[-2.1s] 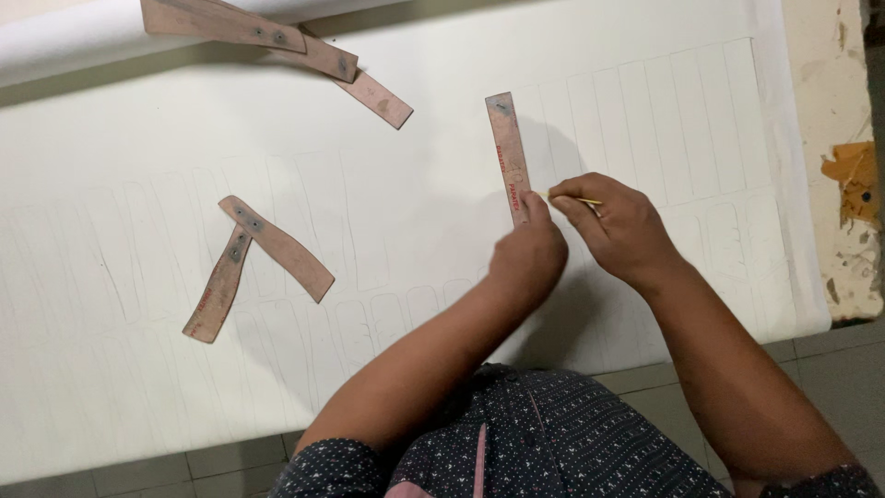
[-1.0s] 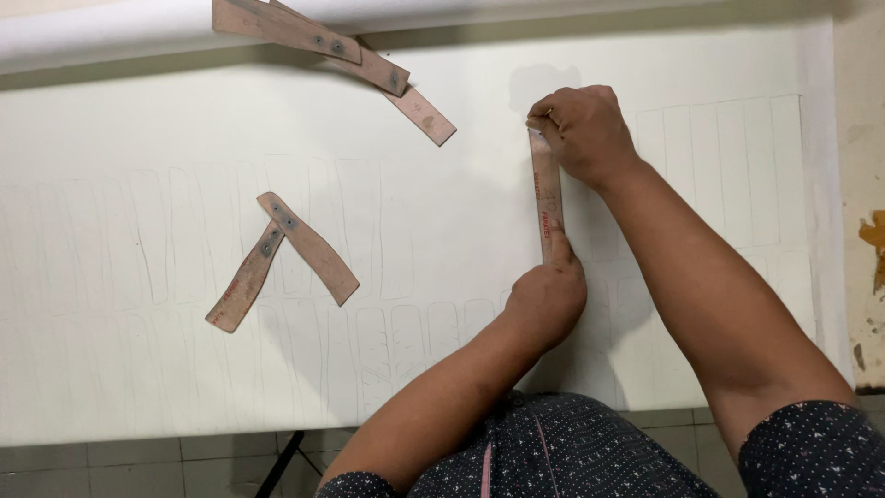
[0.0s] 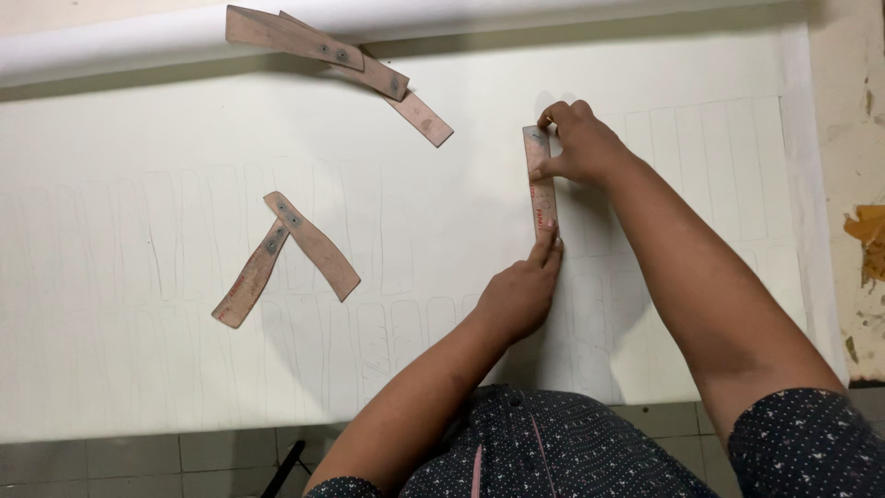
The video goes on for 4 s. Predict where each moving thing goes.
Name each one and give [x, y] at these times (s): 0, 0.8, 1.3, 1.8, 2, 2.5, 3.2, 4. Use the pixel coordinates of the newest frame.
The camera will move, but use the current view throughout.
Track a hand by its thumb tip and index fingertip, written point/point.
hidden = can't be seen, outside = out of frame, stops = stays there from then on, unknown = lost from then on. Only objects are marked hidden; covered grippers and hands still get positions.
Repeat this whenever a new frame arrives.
straight brown rectangular template: [541, 191] [513, 198] [516, 197] stops
thin yellow pen refill: hidden hidden hidden hidden hidden [559, 256] [547, 267] [525, 245]
left hand: [538, 280]/[554, 238] [503, 247]/[493, 201] [515, 265]/[508, 202] [518, 260]/[507, 201] [520, 260]/[509, 202] [520, 263]/[509, 202] [518, 254]/[512, 202] [558, 295]/[559, 272]
right hand: [536, 182]/[546, 125] [544, 277]/[531, 254] [549, 254]/[536, 228] [532, 268]/[536, 230] [532, 269]/[536, 230] [569, 248]/[559, 247] [547, 271]/[546, 268] [514, 257]/[518, 257]

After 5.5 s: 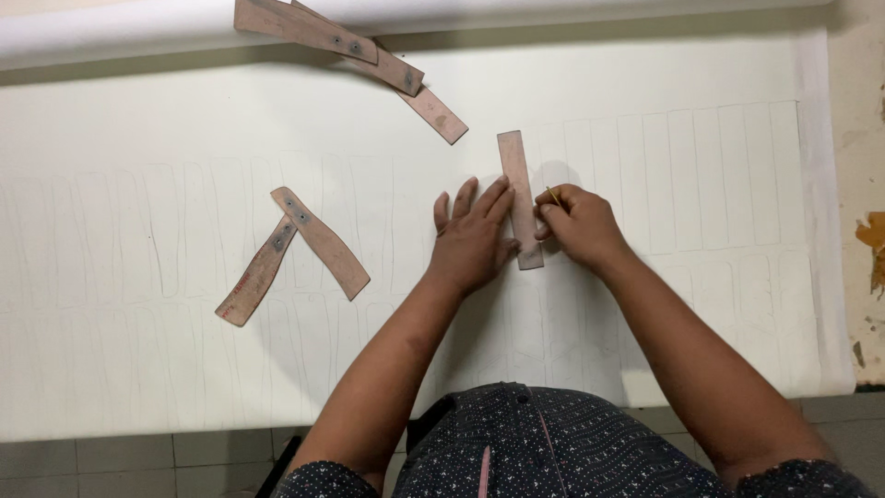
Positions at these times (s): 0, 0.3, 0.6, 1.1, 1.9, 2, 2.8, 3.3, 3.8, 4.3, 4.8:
thin yellow pen refill: [552, 196] hidden hidden hidden [564, 258] [549, 261] [555, 237] [506, 245] [504, 132] [508, 120] hidden
left hand: [512, 248]/[507, 190] [499, 243]/[494, 187] [502, 243]/[501, 193] [502, 247]/[500, 196] [505, 245]/[503, 194] [505, 246]/[503, 195] [504, 240]/[505, 208] [559, 273]/[563, 242] [545, 218]/[507, 180] [542, 231]/[508, 188] [473, 168]/[470, 130]
right hand: [549, 205]/[540, 204] [537, 217]/[522, 212] [541, 222]/[526, 215] [541, 224]/[526, 217] [561, 243]/[549, 247] [554, 261]/[544, 261] [557, 243]/[555, 239] [500, 257]/[506, 260] [493, 140]/[502, 144] [504, 120]/[509, 125] [526, 240]/[529, 198]

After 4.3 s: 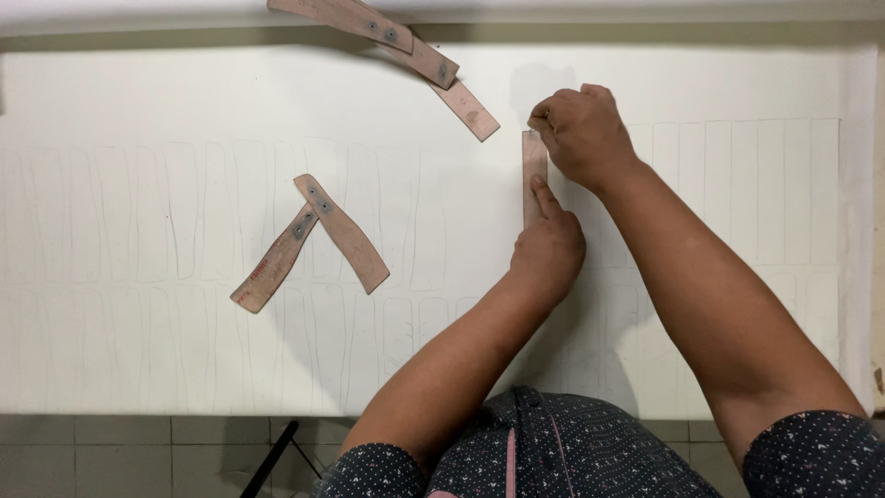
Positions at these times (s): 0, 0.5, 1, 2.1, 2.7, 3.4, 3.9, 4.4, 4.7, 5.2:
straight brown rectangular template: [534, 196] [535, 202] [511, 205] [508, 204] [510, 202] [510, 203] [510, 199] [514, 197] stops
thin yellow pen refill: [541, 120] hidden hidden hidden hidden [523, 272] [551, 229] [509, 246] [508, 224] [516, 117]
straight brown rectangular template: [455, 94] [450, 100] [394, 97] stops
left hand: [566, 235]/[533, 189] [500, 167]/[500, 128] [502, 240]/[500, 195] [503, 244]/[502, 195] [509, 252]/[506, 198] [507, 251]/[506, 199] [534, 238]/[535, 232] [554, 270]/[555, 248] [549, 265]/[551, 243] [552, 226]/[524, 190]
right hand: [537, 120]/[541, 125] [550, 244]/[555, 201] [525, 272]/[526, 216] [520, 274]/[521, 214] [543, 234]/[534, 223] [522, 279]/[517, 273] [545, 236]/[544, 232] [504, 259]/[507, 260] [505, 237]/[510, 240] [509, 118]/[514, 124]

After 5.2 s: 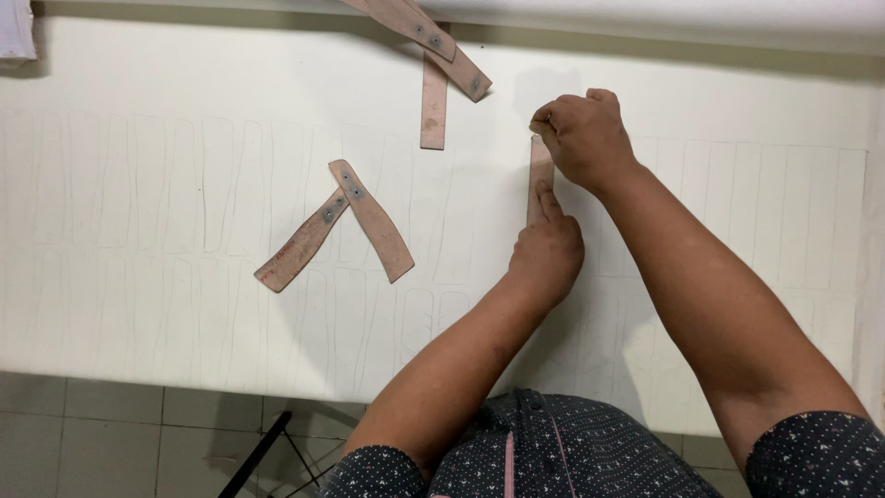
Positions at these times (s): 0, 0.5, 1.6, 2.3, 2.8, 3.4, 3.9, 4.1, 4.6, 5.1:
straight brown rectangular template: [539, 198] [538, 200] [506, 205] stops
thin yellow pen refill: [543, 125] hidden hidden hidden hidden hidden hidden [512, 127] [543, 137] [516, 269]
left hand: [568, 231]/[544, 195] [550, 244]/[546, 239] [494, 254]/[497, 194] [498, 250]/[498, 192] [501, 237]/[516, 215] [547, 274]/[557, 244] [529, 247]/[529, 206] [533, 224]/[509, 185] [503, 237]/[510, 192] [507, 244]/[510, 194]
right hand: [536, 125]/[540, 131] [580, 124]/[582, 129] [538, 253]/[520, 225] [516, 273]/[518, 224] [521, 270]/[523, 225] [485, 244]/[490, 248] [498, 158]/[503, 160] [508, 122]/[512, 129] [541, 127]/[547, 135] [517, 274]/[517, 269]

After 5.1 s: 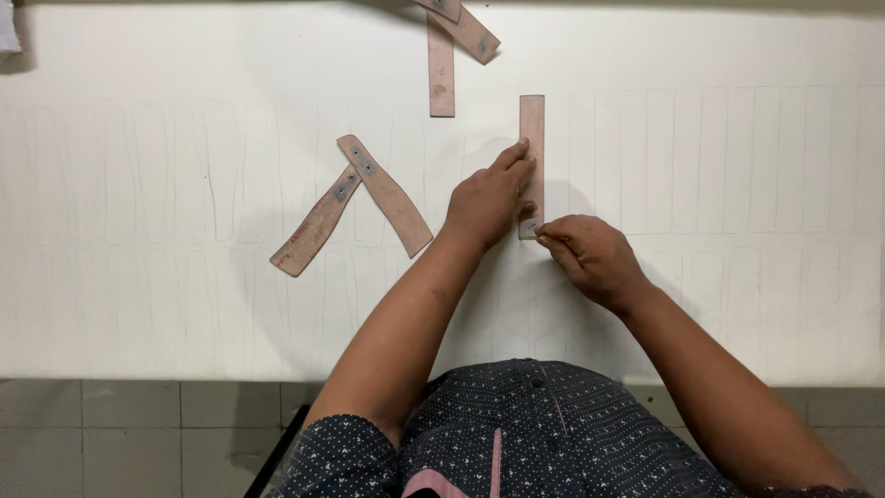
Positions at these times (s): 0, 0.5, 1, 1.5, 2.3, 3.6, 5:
straight brown rectangular template: [532, 167] [524, 168] [509, 172] [507, 171] [507, 172] [508, 173] [514, 168]
left hand: [529, 211]/[530, 158] [512, 217]/[513, 158] [497, 222]/[501, 156] [472, 204]/[495, 147] [495, 235]/[500, 161] [500, 221]/[499, 169] [549, 253]/[557, 226]
right hand: [545, 239]/[543, 234] [545, 224]/[535, 200] [538, 234]/[520, 207] [546, 234]/[533, 202] [542, 233]/[522, 205] [530, 236]/[526, 233] [481, 216]/[492, 219]

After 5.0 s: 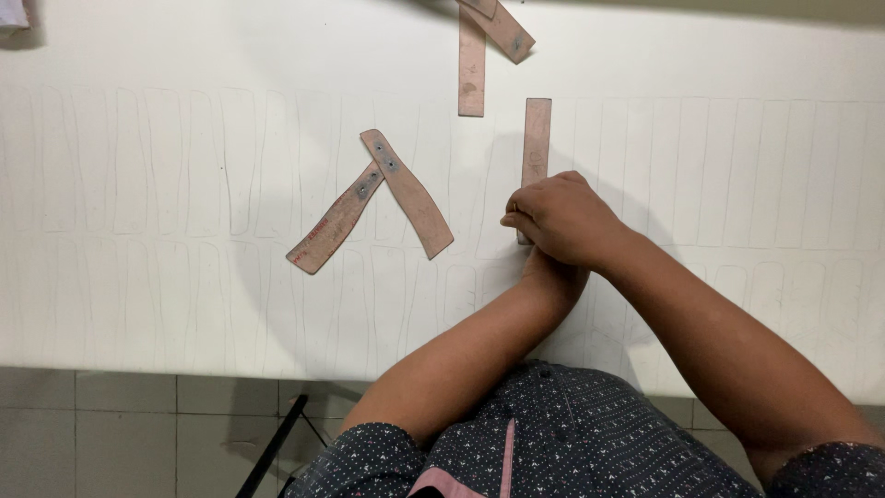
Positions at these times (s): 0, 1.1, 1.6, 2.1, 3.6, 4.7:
straight brown rectangular template: [534, 169] [534, 165] [533, 169] [527, 201] [525, 235] [525, 235]
thin yellow pen refill: hidden [534, 87] [612, 123] hidden hidden hidden
left hand: [568, 259]/[578, 231] [560, 198]/[533, 155] [544, 209]/[554, 171] [511, 298]/[521, 275] [427, 267]/[386, 252] [431, 270]/[388, 254]
right hand: [506, 220]/[516, 223] [532, 77]/[540, 86] [627, 88]/[620, 106] [527, 272]/[532, 237] [844, 172]/[863, 147] [747, 149]/[766, 124]

